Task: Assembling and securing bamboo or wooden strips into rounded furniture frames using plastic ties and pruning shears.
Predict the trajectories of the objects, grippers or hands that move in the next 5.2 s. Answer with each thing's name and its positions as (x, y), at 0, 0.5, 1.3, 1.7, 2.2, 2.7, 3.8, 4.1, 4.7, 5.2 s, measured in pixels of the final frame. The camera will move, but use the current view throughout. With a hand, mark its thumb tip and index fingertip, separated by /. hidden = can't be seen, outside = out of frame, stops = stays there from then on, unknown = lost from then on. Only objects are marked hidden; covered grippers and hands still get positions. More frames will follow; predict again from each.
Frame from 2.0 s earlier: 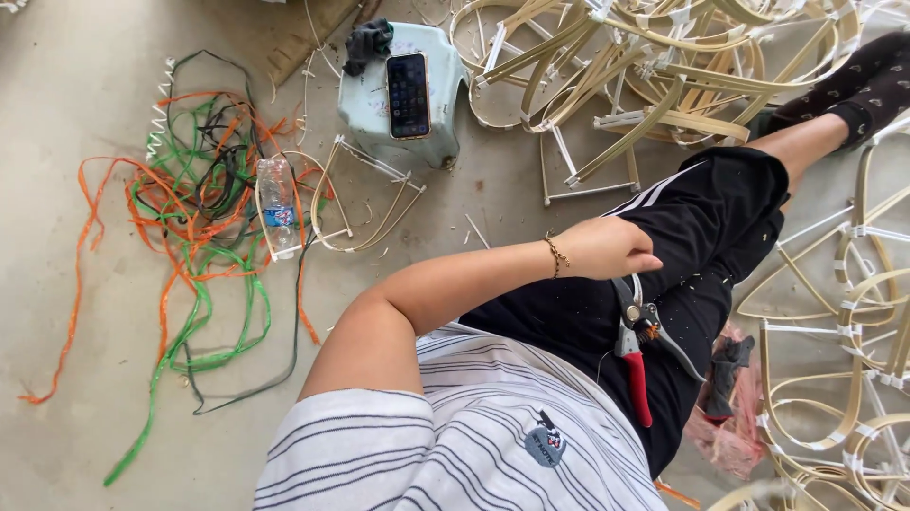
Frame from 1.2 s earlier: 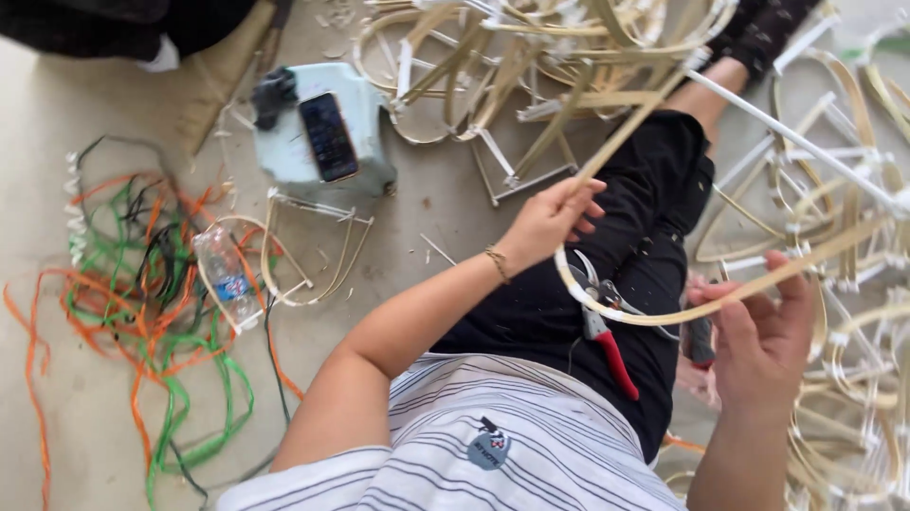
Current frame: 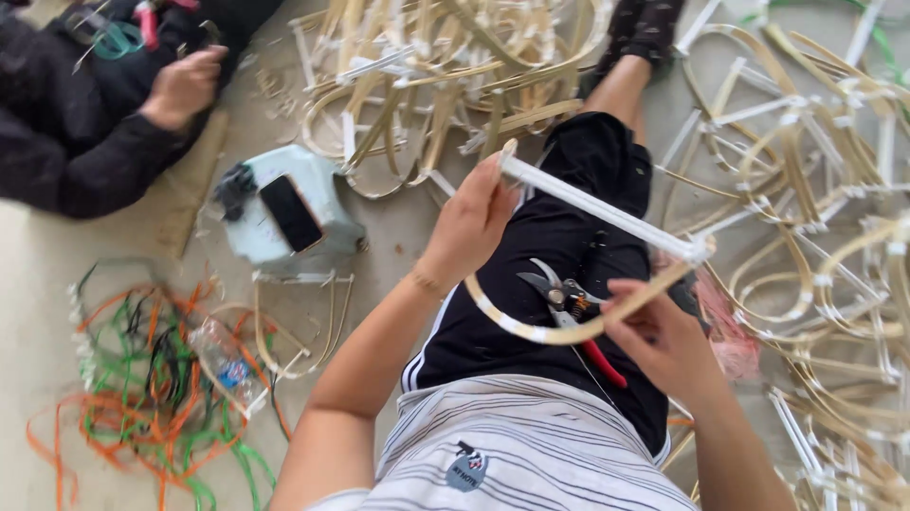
U-shaped bamboo frame with white crossbar: (576, 255) (665, 303) hidden hidden hidden hidden hidden hidden hidden hidden
U-shaped bamboo frame with white crossbar: hidden hidden (736, 303) (760, 264) (623, 241) (600, 242) (620, 268) (610, 262) (511, 7) hidden
left hand: (512, 192)/(515, 160) (604, 328)/(642, 269) (474, 191)/(478, 195) (526, 221)/(529, 218) (574, 216)/(589, 204) (564, 220)/(580, 208) (570, 226)/(576, 175) (533, 188)/(535, 161) (478, 121)/(462, 98) (492, 208)/(495, 206)
right hand: (609, 324)/(609, 289) (639, 306)/(637, 282) (691, 298)/(699, 287) (796, 283)/(800, 271) (721, 337)/(757, 272) (655, 357)/(689, 286) (649, 304)/(671, 270) (623, 326)/(647, 282) (654, 356)/(677, 337) (655, 442)/(675, 454)

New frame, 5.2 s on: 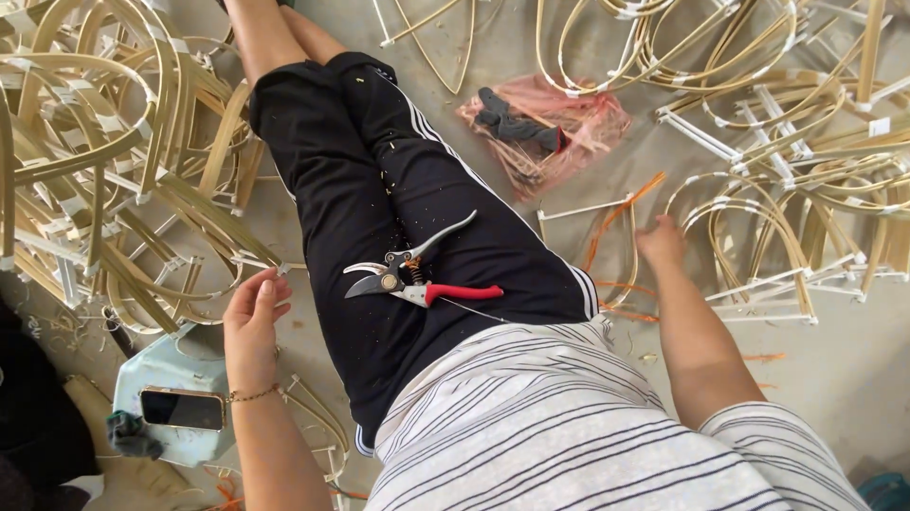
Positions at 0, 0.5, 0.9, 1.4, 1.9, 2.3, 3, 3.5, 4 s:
U-shaped bamboo frame with white crossbar: (590, 255) (579, 254) (550, 43) (366, 216) (322, 198) (342, 196) (356, 212) (353, 200) (379, 217)
orange plastic strap: (619, 216) (619, 216) (576, 236) (543, 293) stops
left hand: (268, 282)/(275, 271) (292, 283)/(295, 273) (350, 251)/(314, 218) (308, 239)/(303, 206) (331, 245)/(343, 226) (341, 251)/(351, 232) (278, 267)/(273, 239) (283, 276)/(274, 245) (325, 322)/(283, 281)
right hand: (635, 227)/(658, 217) (611, 242)/(627, 229) (580, 133)/(585, 115) (410, 276)/(376, 251) (385, 326)/(388, 306) (415, 263)/(411, 253) (427, 208)/(413, 186) (420, 178)/(412, 157) (430, 163)/(416, 119)

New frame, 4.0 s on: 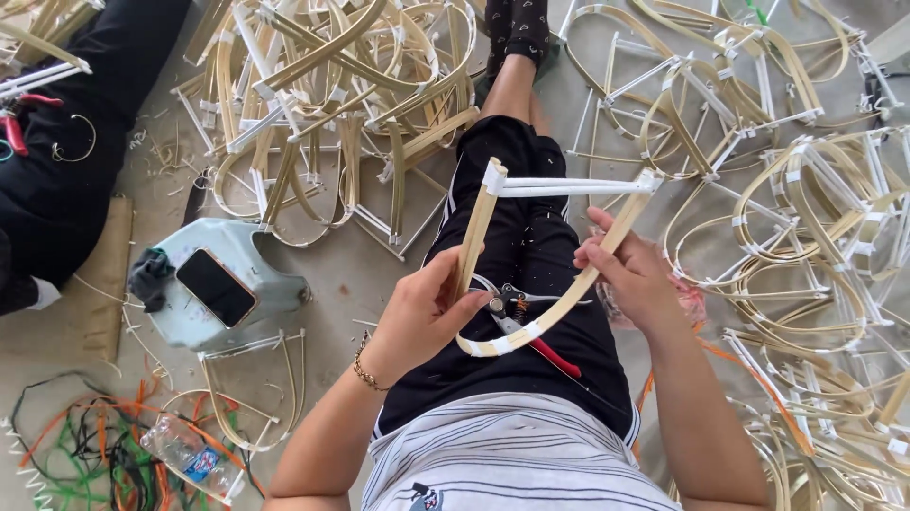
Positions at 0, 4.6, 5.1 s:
U-shaped bamboo frame with white crossbar: (543, 255) (547, 241) (536, 221)
left hand: (486, 296)/(478, 247) (457, 250)/(469, 253) (447, 233)/(446, 223)

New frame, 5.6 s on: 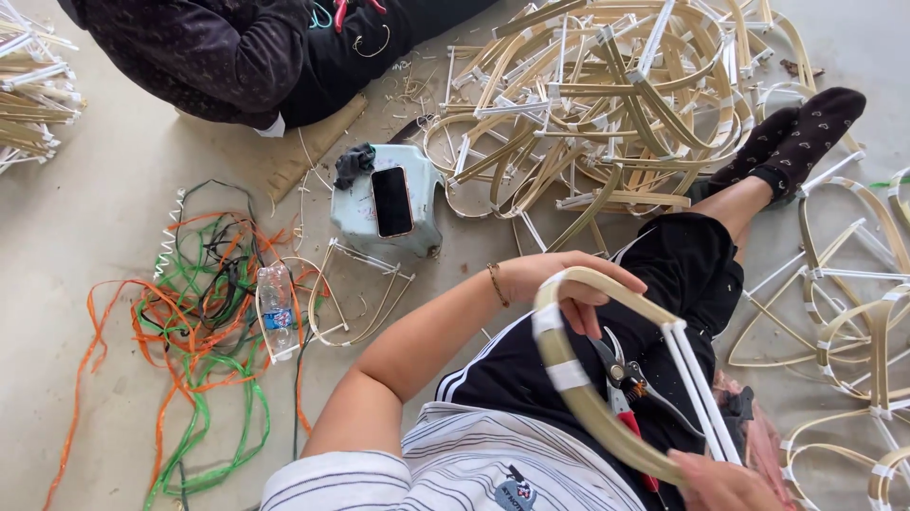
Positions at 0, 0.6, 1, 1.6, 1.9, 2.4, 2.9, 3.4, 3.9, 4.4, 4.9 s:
U-shaped bamboo frame with white crossbar: (640, 372) (685, 356) (723, 316) (703, 320) (695, 332) (710, 324) (697, 324) (666, 339) (659, 341) (709, 408) (658, 356)
left hand: (606, 295)/(639, 285) (599, 290)/(606, 293) (611, 283)/(627, 265) (602, 297)/(619, 281) (609, 310)/(625, 300) (620, 321)/(634, 312) (594, 300)/(600, 290) (612, 247)/(617, 242) (599, 254)/(606, 248) (678, 408)/(700, 379) (627, 292)/(641, 264)
right hand: (693, 465)/(721, 441) (756, 451)/(764, 429) (714, 423)/(736, 381) (673, 432)/(688, 392) (663, 446)/(665, 411) (686, 443)/(680, 421) (705, 397)/(717, 369) (667, 424)/(687, 389) (662, 425)/(683, 394) (675, 407)/(677, 383) (666, 415)/(675, 390)

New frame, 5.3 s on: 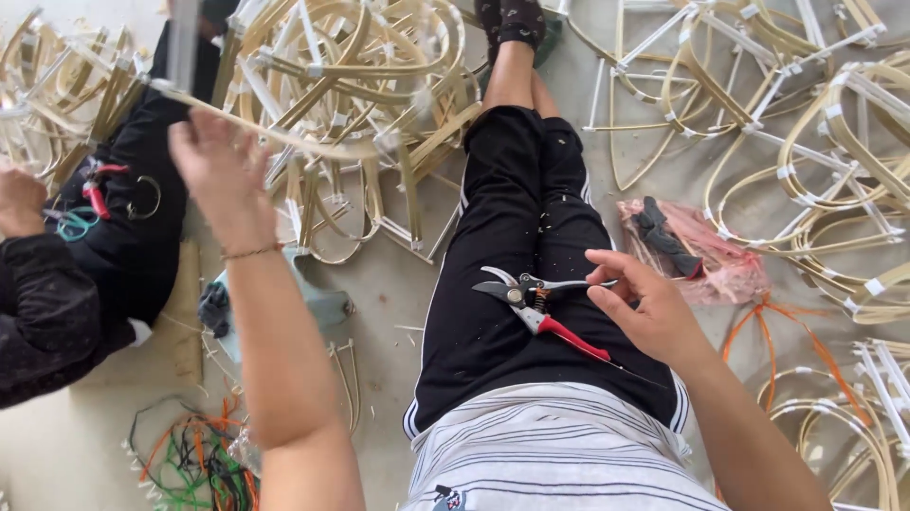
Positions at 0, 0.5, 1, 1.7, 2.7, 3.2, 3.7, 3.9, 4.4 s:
U-shaped bamboo frame with white crossbar: hidden outside outside (785, 257) (534, 225) (508, 228) (501, 225) (490, 239) (517, 213)
left hand: (234, 131)/(234, 128) (445, 246)/(427, 225) (445, 246)/(429, 226) (450, 243)/(443, 227) (469, 227)/(475, 207) (473, 234)/(479, 210) (476, 234)/(482, 215) (475, 236)/(482, 218) (481, 253)/(493, 221)
right hand: (592, 300)/(589, 258) (733, 340)/(756, 327) outside (631, 303)/(620, 281) (556, 332)/(562, 309) (544, 324)/(545, 309) (544, 327)/(544, 311) (539, 329)/(540, 309) (545, 324)/(552, 309)

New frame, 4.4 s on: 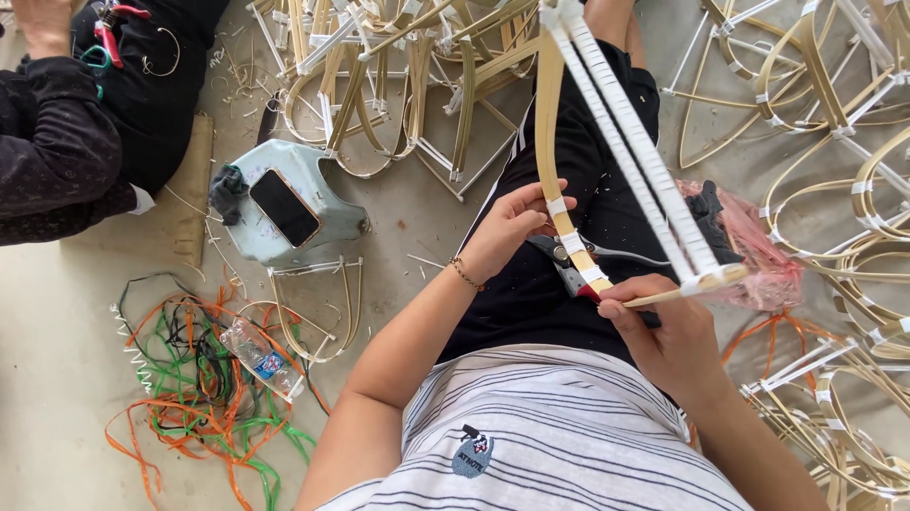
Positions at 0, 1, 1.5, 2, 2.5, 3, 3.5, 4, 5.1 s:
red-handled pruning shears: (580, 270) (580, 270) (580, 270) (580, 270) (580, 270) (580, 270) (580, 270) (580, 270) (620, 293)
U-shaped bamboo frame with white crossbar: (619, 185) (708, 270) (698, 294) (670, 205) (711, 201) (640, 200) (592, 230) (517, 198) (486, 386)
left hand: (542, 216)/(564, 183) (543, 217)/(549, 186) (533, 225)/(543, 196) (524, 214)/(528, 189) (548, 253)/(548, 213) (530, 214)/(527, 183) (512, 161)/(516, 164) (444, 114)/(461, 123) (544, 249)/(538, 260)
right hand: (603, 309)/(614, 295) (692, 293)/(686, 266) (688, 291)/(688, 269) (678, 267)/(673, 240) (676, 247)/(665, 217) (656, 271)/(645, 251) (639, 312)/(638, 284) (620, 271)/(626, 225) (614, 341)/(615, 323)

